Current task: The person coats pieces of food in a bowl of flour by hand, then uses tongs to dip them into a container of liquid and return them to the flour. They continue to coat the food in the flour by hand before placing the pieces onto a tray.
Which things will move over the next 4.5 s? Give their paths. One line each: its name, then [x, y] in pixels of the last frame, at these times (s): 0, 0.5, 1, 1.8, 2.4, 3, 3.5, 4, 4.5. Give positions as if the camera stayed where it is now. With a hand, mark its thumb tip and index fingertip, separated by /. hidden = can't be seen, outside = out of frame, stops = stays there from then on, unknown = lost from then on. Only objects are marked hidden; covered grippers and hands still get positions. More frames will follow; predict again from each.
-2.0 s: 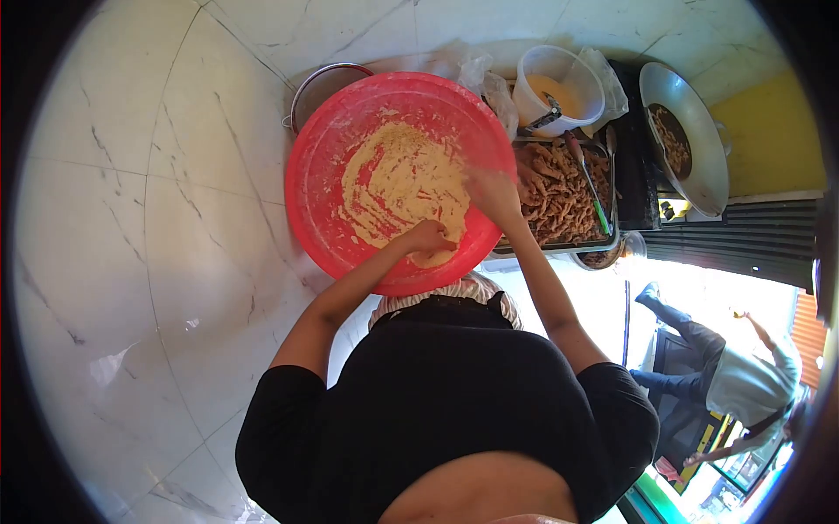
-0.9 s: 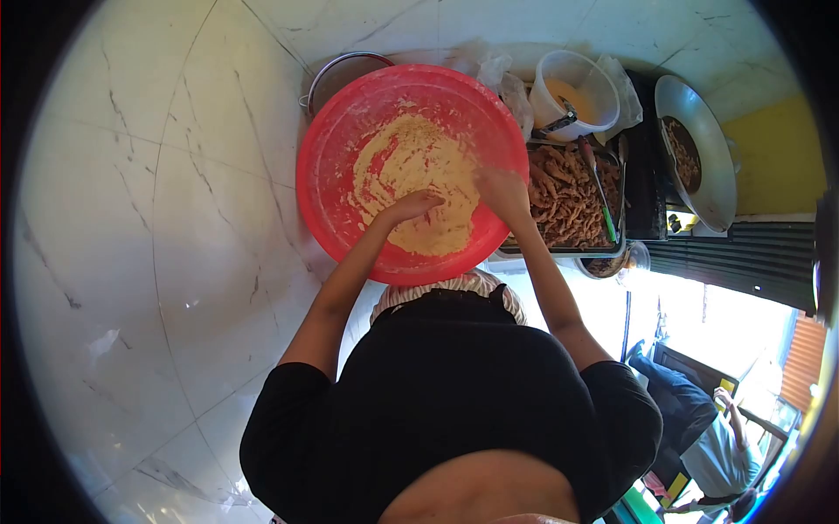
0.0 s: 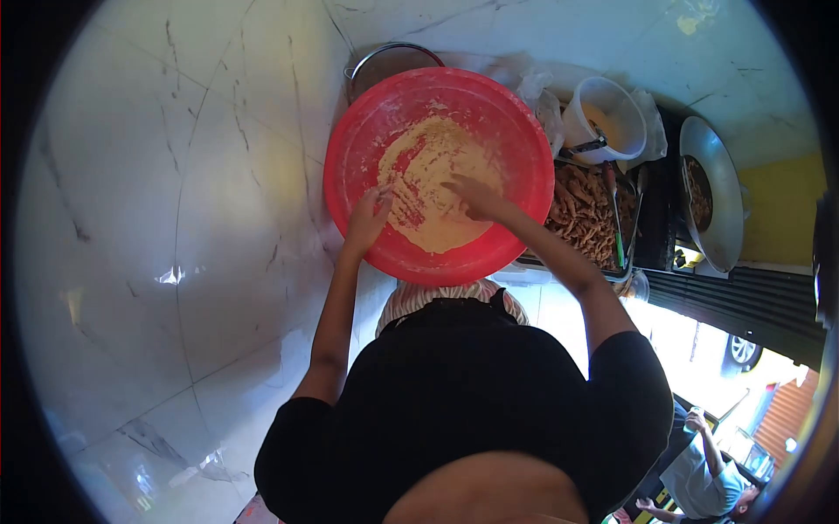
left hand: [392, 197]/[391, 187] [375, 211]/[370, 202] [384, 209]/[379, 205] [386, 209]/[381, 206] [389, 210]/[383, 207] stops
right hand: [464, 204]/[448, 184] [457, 229]/[455, 208] [440, 158]/[440, 148] [441, 177]/[437, 156] [435, 256]/[431, 230] [420, 192]/[411, 178] [434, 252]/[421, 236] [445, 198]/[442, 173] [437, 247]/[437, 233]

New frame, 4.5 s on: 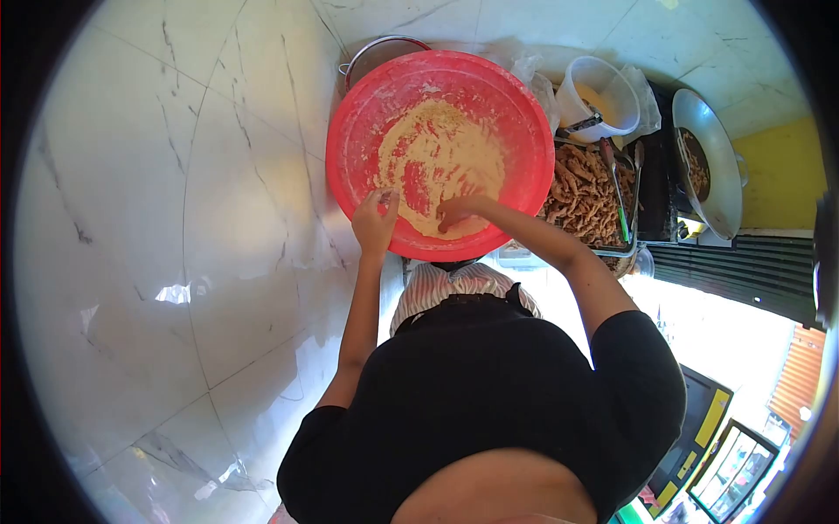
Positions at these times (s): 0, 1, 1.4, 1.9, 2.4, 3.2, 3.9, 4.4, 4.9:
left hand: [396, 192]/[390, 192] [396, 192]/[388, 192] [394, 193]/[389, 192] [390, 194]/[384, 194] [388, 194]/[385, 194] [385, 196]/[383, 196] [385, 196]/[389, 198] [387, 196]/[386, 196] [471, 213]/[458, 190]
right hand: [442, 230]/[441, 217] [417, 178]/[404, 164] [444, 215]/[435, 209] [450, 221]/[457, 213] [428, 225]/[421, 200] [429, 120]/[432, 100] [392, 162]/[385, 141] [464, 220]/[454, 213] [516, 172]/[518, 166]

